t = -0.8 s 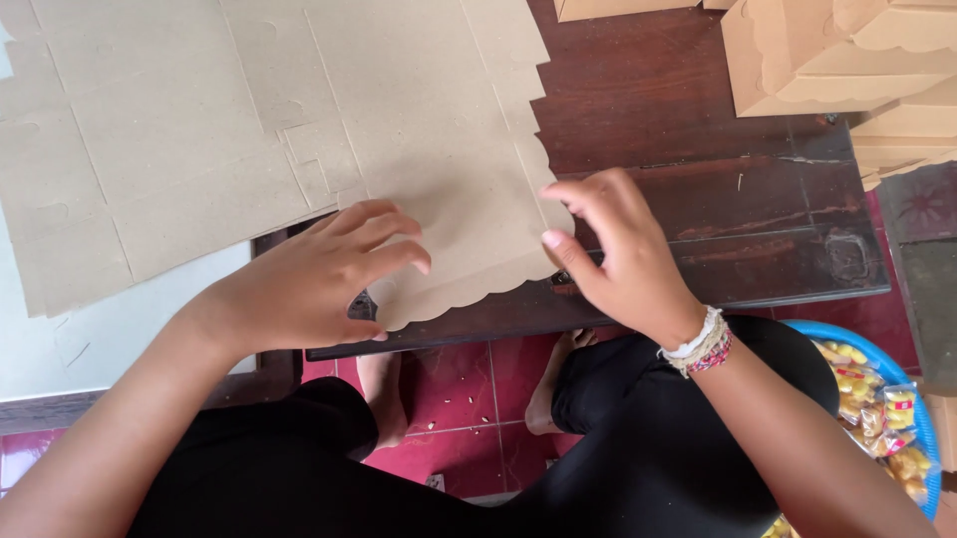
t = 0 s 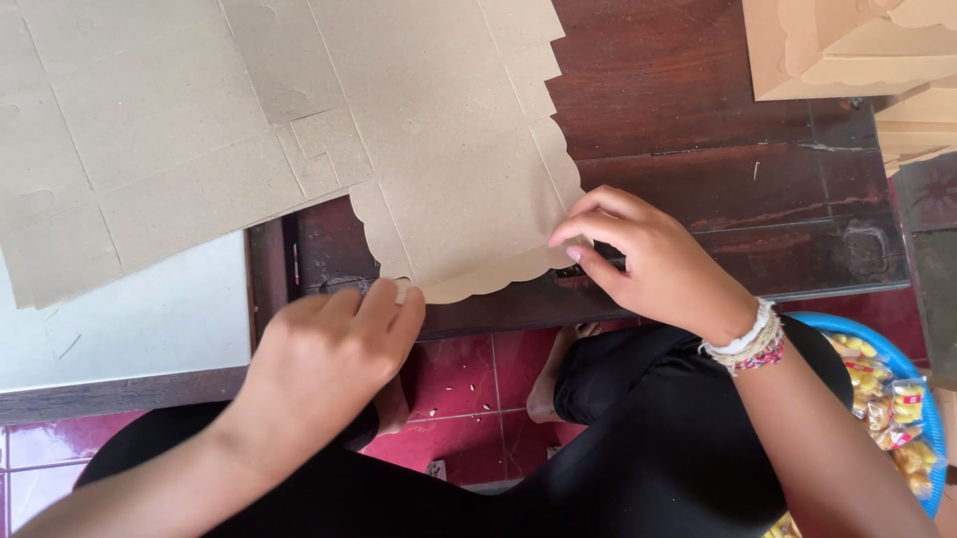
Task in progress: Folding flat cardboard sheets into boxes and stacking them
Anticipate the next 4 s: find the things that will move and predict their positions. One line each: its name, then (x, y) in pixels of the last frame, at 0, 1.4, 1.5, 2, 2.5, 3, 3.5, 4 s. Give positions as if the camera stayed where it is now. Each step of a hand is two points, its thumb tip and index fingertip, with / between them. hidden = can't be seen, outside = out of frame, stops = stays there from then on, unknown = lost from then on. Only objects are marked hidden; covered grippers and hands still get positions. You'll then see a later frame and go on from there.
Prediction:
left hand: (354, 299)/(389, 322) (417, 311)/(424, 316) (418, 317)/(426, 318) (421, 332)/(398, 297) (391, 313)/(409, 314) (412, 328)/(429, 324) (427, 335)/(441, 331) (418, 331)/(437, 319)
right hand: (576, 249)/(555, 249) (590, 250)/(574, 229) (590, 250)/(574, 228) (587, 252)/(573, 228) (589, 252)/(572, 228) (592, 249)/(561, 237) stops

